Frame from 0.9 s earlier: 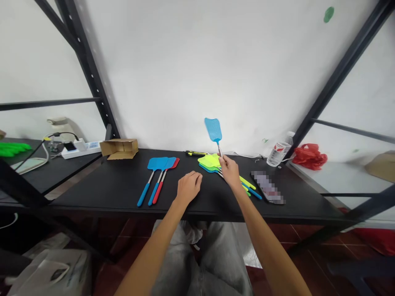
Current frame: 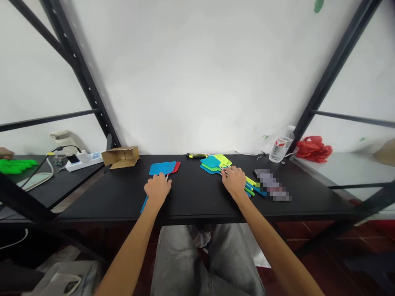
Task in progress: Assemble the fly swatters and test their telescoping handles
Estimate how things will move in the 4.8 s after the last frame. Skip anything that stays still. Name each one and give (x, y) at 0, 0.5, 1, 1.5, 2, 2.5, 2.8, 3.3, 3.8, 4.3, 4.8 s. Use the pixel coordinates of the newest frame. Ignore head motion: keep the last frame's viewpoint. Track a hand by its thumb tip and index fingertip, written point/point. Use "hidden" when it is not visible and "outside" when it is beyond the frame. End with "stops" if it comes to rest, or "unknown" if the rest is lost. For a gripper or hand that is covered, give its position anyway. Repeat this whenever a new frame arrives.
blue fly swatter: (160, 182) (167, 174) (210, 175) (212, 173) (214, 173) (216, 175) (215, 171) (213, 169) (214, 163) (208, 169) (209, 170)
left hand: (170, 181)/(164, 179) (170, 173)/(168, 173) (211, 178)/(211, 172) (205, 178)/(205, 178) (203, 179)/(202, 184) (207, 181)/(204, 190) (204, 181)/(202, 180) (200, 178)/(198, 181) (188, 175)/(188, 178) (191, 177)/(190, 180) (192, 179)/(191, 181)
right hand: (223, 171)/(224, 171) (221, 170)/(220, 173) (215, 169)/(213, 171) (219, 167)/(216, 168) (223, 165)/(221, 166) (232, 161)/(227, 163) (227, 161)/(222, 162) (227, 160)/(225, 162) (248, 151)/(245, 153) (230, 157)/(226, 159) (231, 158)/(226, 159)

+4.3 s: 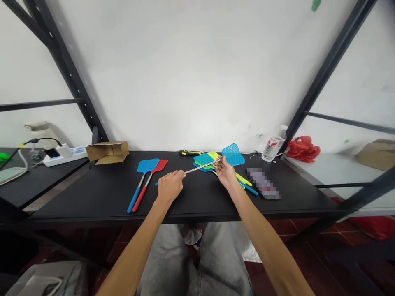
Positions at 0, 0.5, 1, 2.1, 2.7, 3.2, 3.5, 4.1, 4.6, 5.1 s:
blue fly swatter: (201, 167) (202, 167) (201, 169) (197, 171) (209, 174) (209, 167) (210, 168) (213, 166) (220, 167) (207, 165)
left hand: (183, 175)/(182, 178) (184, 176)/(183, 179) (187, 177)/(185, 179) (201, 172)/(198, 172) (210, 172)/(207, 176) (186, 181)/(184, 178) (185, 180)/(186, 179) (181, 179)/(182, 178) (181, 179)/(182, 180) (166, 173)/(168, 172)
right hand: (223, 155)/(219, 157) (224, 155)/(220, 157) (216, 158)/(212, 161) (210, 162)/(209, 162) (227, 155)/(226, 159) (235, 154)/(232, 156) (231, 155)/(228, 159) (231, 155)/(227, 156) (246, 153)/(241, 157) (245, 155)/(241, 156)

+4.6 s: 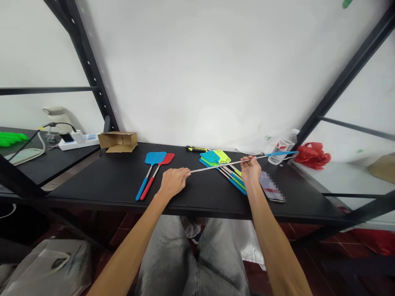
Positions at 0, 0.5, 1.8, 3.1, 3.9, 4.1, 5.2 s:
blue fly swatter: (227, 164) (215, 162) (211, 164) (213, 165) (228, 151) (230, 161) (230, 167)
red fly swatter: (156, 172) (156, 172) (156, 172) (156, 172) (156, 172) (156, 172) (206, 167)
left hand: (189, 173)/(189, 174) (174, 166)/(176, 165) (187, 172)/(188, 171) (201, 174)/(199, 175) (196, 176)/(196, 176) (170, 175)/(168, 171) (200, 174)/(199, 172)
right hand: (254, 153)/(249, 157) (254, 155)/(249, 156) (237, 155)/(233, 159) (224, 158)/(222, 160) (225, 156)/(222, 157) (230, 162)/(230, 166) (211, 162)/(208, 164)

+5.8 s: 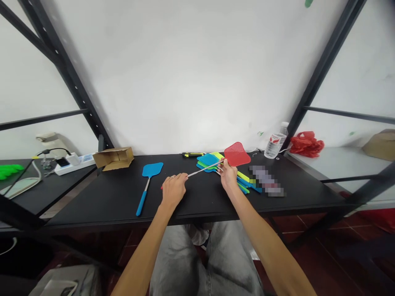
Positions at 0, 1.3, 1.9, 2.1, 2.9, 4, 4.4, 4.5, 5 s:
blue fly swatter: (224, 169) (224, 169) (224, 169) (224, 169) (224, 169) (224, 169) (224, 169) (221, 169) (199, 167)
red fly swatter: (207, 169) (210, 169) (222, 164) (225, 165) (224, 166) (196, 170) (190, 165) stops
stack of green and blue fly swatters: (224, 173) (224, 173) (224, 173) (224, 173) (224, 173) (224, 173) (224, 172) (223, 172) (200, 169)
left hand: (185, 178)/(186, 178) (183, 178)/(183, 181) (182, 178)/(183, 178) (182, 178)/(182, 179) (180, 177)/(181, 177) (182, 178)/(183, 178) (178, 176)/(179, 175) stops
right hand: (225, 158)/(223, 160) (228, 158)/(225, 162) (248, 152)/(244, 156) (256, 151)/(252, 155) (260, 152)/(255, 156) (195, 170)/(192, 171) (220, 178)/(230, 165) (220, 179)/(226, 168) (203, 176)/(202, 166)

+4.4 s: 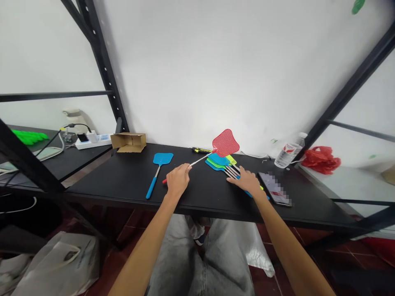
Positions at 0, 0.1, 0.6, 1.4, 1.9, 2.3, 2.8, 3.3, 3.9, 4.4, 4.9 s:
blue fly swatter: (233, 169) (232, 168) (210, 163) (211, 163) (211, 163) (211, 163) hidden hidden hidden hidden hidden
red fly swatter: (202, 159) (203, 157) (203, 158) (205, 167) (199, 148) (203, 156) (209, 162) stops
blue fly swatter: (157, 172) (157, 172) (157, 172) (157, 172) (157, 172) (156, 172) (156, 169) (200, 166) (214, 167) (210, 160) (209, 165)
stack of green and blue fly swatters: (233, 172) (232, 171) (210, 164) stops
left hand: (189, 167)/(190, 166) (189, 167)/(189, 166) (189, 167)/(189, 166) (196, 171)/(196, 173) (199, 153)/(204, 159) (178, 163)/(176, 159) (153, 173)/(151, 175) (196, 171)/(197, 168) (194, 171)/(193, 173) (167, 167)/(169, 170) (181, 170)/(182, 172)
right hand: (228, 176)/(240, 166) (228, 177)/(235, 168) (212, 171)/(212, 162) (224, 162)/(223, 161) (212, 168)/(206, 164) (216, 164)/(212, 163) (221, 168)/(221, 167) (212, 167)/(207, 169) (229, 162)/(226, 163) (250, 160)/(246, 160) (236, 158)/(231, 159)

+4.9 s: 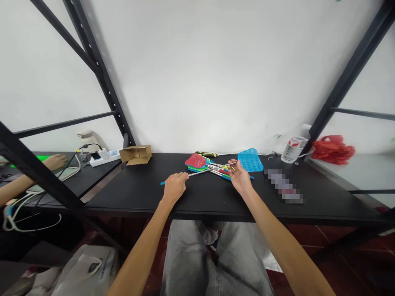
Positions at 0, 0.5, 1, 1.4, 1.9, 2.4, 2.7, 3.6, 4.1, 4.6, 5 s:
blue fly swatter: (213, 169) (215, 171) (221, 170) (222, 167) (223, 169) (226, 168) (228, 168) (222, 169) (216, 169) stops
left hand: (186, 177)/(187, 179) (193, 179)/(195, 181) (194, 179)/(195, 180) (177, 177)/(177, 177) (171, 176)/(171, 175) (172, 177)/(170, 175) (172, 177)/(171, 176) (187, 179)/(189, 178) (204, 175)/(205, 173) (206, 175)/(208, 174) (206, 176)/(209, 175)
right hand: (238, 160)/(233, 161) (234, 161)/(230, 163) (243, 158)/(239, 163) (262, 155)/(258, 159) (268, 159)/(264, 162) (274, 159)/(267, 160) (277, 159)/(270, 161) (250, 159)/(246, 163) (222, 164)/(216, 168) (220, 165)/(214, 165) (224, 164)/(218, 164)

